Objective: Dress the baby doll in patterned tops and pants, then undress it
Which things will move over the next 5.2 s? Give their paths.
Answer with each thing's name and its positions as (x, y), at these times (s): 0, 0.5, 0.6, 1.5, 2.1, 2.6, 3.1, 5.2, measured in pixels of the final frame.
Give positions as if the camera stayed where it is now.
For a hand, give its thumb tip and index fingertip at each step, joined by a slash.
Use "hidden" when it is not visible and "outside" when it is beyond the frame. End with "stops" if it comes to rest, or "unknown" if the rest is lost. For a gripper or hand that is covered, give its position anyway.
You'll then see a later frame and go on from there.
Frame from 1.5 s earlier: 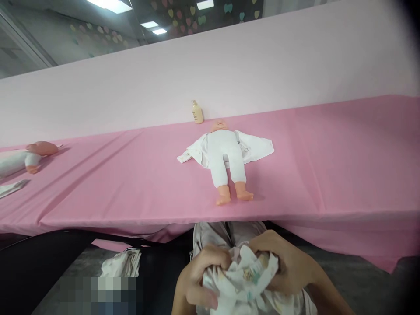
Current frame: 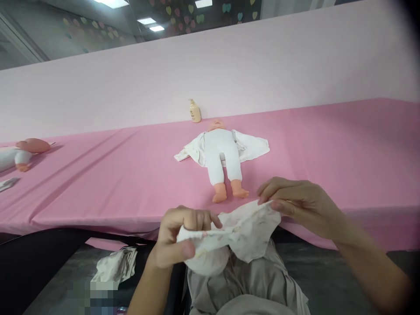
patterned white baby pants: (231, 234) (233, 232) (232, 231) (239, 215) (236, 222) (239, 233) (237, 243) (244, 233)
left hand: (187, 243)/(180, 237) (208, 212)/(203, 210) (207, 210)/(202, 208) (200, 205)/(196, 207) (228, 226)/(224, 225) unknown
right hand: (270, 203)/(265, 213) (261, 211)/(282, 222) (263, 206)/(280, 215) (273, 199)/(286, 200) (247, 230)/(245, 226) (252, 233)/(246, 224) (255, 239)/(245, 233) (245, 270)/(238, 249)

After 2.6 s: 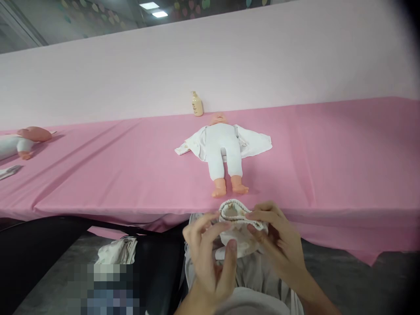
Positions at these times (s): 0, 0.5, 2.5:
patterned white baby pants: (238, 229) (235, 238) (242, 229)
right hand: (251, 230)/(245, 220) (253, 236)/(244, 229) (242, 265)/(235, 245)

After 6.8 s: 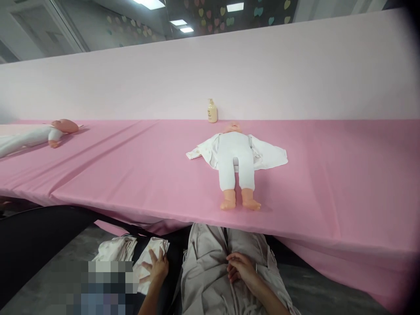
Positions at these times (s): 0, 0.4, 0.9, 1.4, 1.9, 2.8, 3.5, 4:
patterned white baby top: (260, 153) (260, 153) (260, 153) (260, 153) (212, 155) (209, 159) stops
right hand: (230, 260)/(228, 261) (230, 260)/(228, 260) (229, 271)/(224, 276) (223, 188)/(219, 190) (214, 132)/(212, 136) (211, 141)/(209, 142) (206, 149)/(205, 149) (209, 145)/(207, 144)

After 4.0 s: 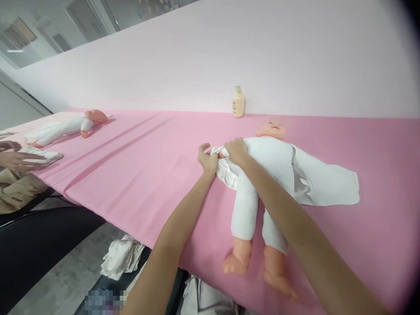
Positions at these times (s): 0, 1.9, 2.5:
patterned white baby top: (227, 172) (303, 186) (300, 183)
left hand: (215, 155)/(210, 145) (265, 172)/(256, 152) (259, 172)/(255, 166)
right hand: (231, 151)/(228, 150) (295, 145)/(287, 146) (298, 153)/(294, 150)

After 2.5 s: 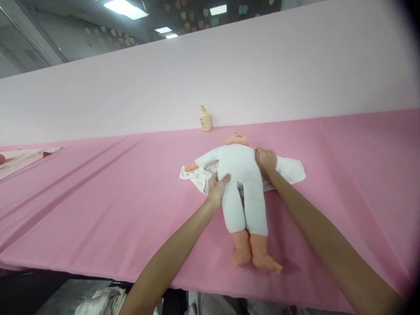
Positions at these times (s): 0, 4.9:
patterned white baby top: (268, 178) outside
baby doll with white cloth body: (239, 171) (168, 162)

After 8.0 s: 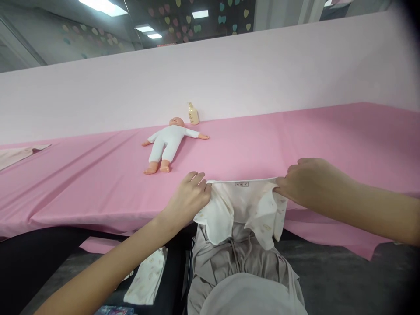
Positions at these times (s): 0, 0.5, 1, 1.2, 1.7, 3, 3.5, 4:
patterned white baby top: (241, 207) (240, 214) (255, 263) (240, 242) (237, 228) (225, 245) (209, 297) (230, 218)
left hand: (201, 191)/(205, 193) (206, 202)/(193, 212) (208, 238)/(184, 244) (218, 194)/(192, 207) (233, 190)/(229, 171) (209, 249)/(212, 244) unknown
right hand: (291, 187)/(302, 201) (271, 183)/(293, 195) unknown

